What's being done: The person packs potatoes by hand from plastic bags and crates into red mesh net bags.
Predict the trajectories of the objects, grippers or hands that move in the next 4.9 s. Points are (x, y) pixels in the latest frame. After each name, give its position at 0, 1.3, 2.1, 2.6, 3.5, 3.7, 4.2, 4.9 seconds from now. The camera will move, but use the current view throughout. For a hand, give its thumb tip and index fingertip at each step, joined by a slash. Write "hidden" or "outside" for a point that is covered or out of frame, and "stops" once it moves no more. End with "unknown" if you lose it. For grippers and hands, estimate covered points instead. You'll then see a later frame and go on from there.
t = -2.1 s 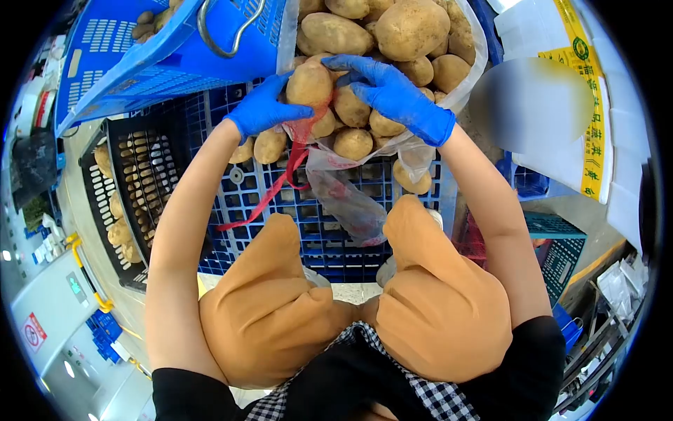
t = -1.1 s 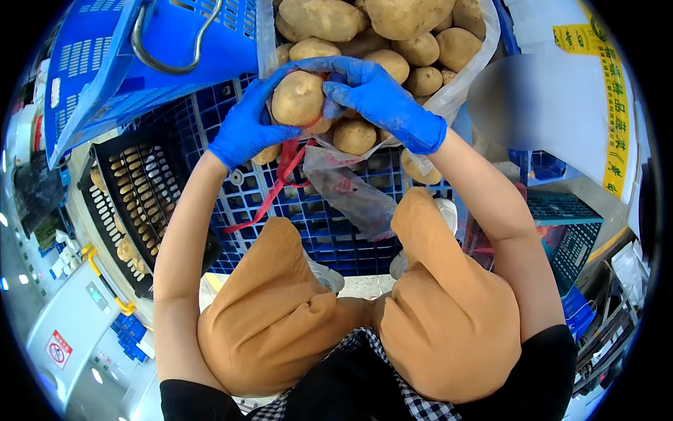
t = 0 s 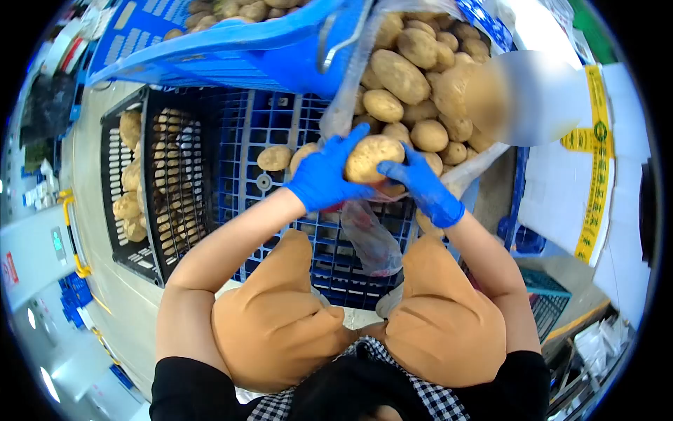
red mesh net bag: (385, 187) (432, 87) (385, 77) (381, 98) (386, 121) (382, 113) (437, 66) (352, 160)
clear plastic potato sack with blue print: (421, 100) (442, 78) (458, 91) (449, 107) (438, 108) (448, 104) (437, 113) (419, 110)
medium oval potato: (373, 159) (443, 78) (406, 73) hidden hidden hidden hidden hidden
large oblong potato: hidden (488, 120) (488, 120) (488, 120) (488, 120) (488, 120) (488, 120) (438, 84)
left hand: (370, 192)/(361, 129) (442, 54)/(435, 30) (395, 24)/(385, 18) (401, 33)/(393, 30) (376, 59)/(363, 50) (375, 47)/(364, 42) (477, 6)/outside (350, 83)/(355, 76)
right hand: (377, 168)/(379, 141) (490, 36)/(503, 15) (502, 48)/(496, 33) (495, 45)/(492, 31) (466, 28)/(465, 21) (469, 54)/(466, 44) (439, 15)/(432, 12) (467, 79)/(450, 64)

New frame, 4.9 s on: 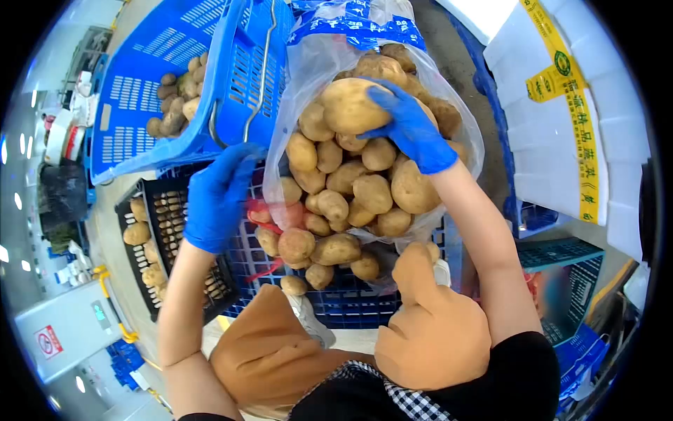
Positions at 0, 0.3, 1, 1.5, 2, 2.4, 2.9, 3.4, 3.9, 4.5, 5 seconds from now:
red mesh net bag: (271, 218) (250, 247) (281, 249) (172, 263) (245, 222) (254, 228) (235, 220) (266, 221) (239, 209) (249, 224) (259, 226)
large oblong potato: (354, 106) (357, 132) (308, 187) (308, 189) (337, 154) (274, 214) (267, 194) (269, 194) (305, 195) (274, 216) (269, 233)
left hand: (247, 160)/(253, 150) (240, 217)/(239, 193) (252, 183)/(276, 190) (141, 237)/(136, 215) (219, 193)/(221, 190) (243, 187)/(244, 174) (279, 219)/(269, 185) (290, 254)/(288, 251) (216, 206)/(225, 204) (242, 206)/(252, 198) (270, 236)/(289, 231)
right hand: (366, 93)/(354, 83) (395, 116)/(340, 121) (308, 171)/(291, 173) (311, 208)/(288, 172) (328, 143)/(279, 154) (263, 228)/(260, 208) (266, 203)/(265, 191) (260, 196)/(273, 171) (295, 211)/(279, 169) (259, 218)/(259, 202) (255, 229)/(252, 209)

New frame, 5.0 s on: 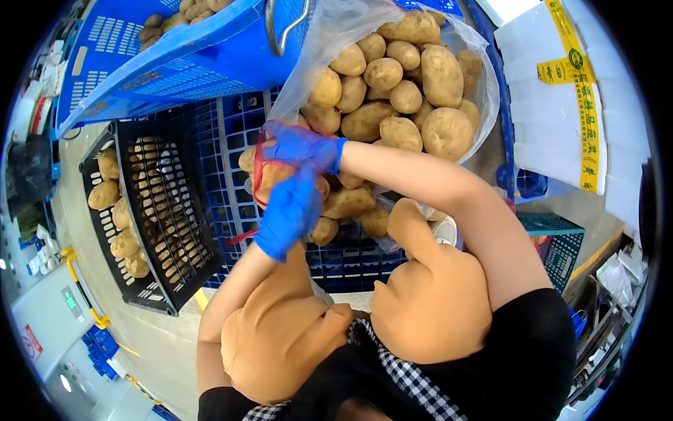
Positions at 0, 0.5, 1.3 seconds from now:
red mesh net bag: (282, 158) (195, 174) (236, 166)
large oblong potato: (276, 177) (276, 154) (247, 172)
left hand: (301, 168)/(317, 167) (128, 185)/(159, 167) (263, 184)/(236, 156)
right hand: (262, 170)/(257, 148) (304, 148)/(271, 123) (278, 165)/(278, 155)

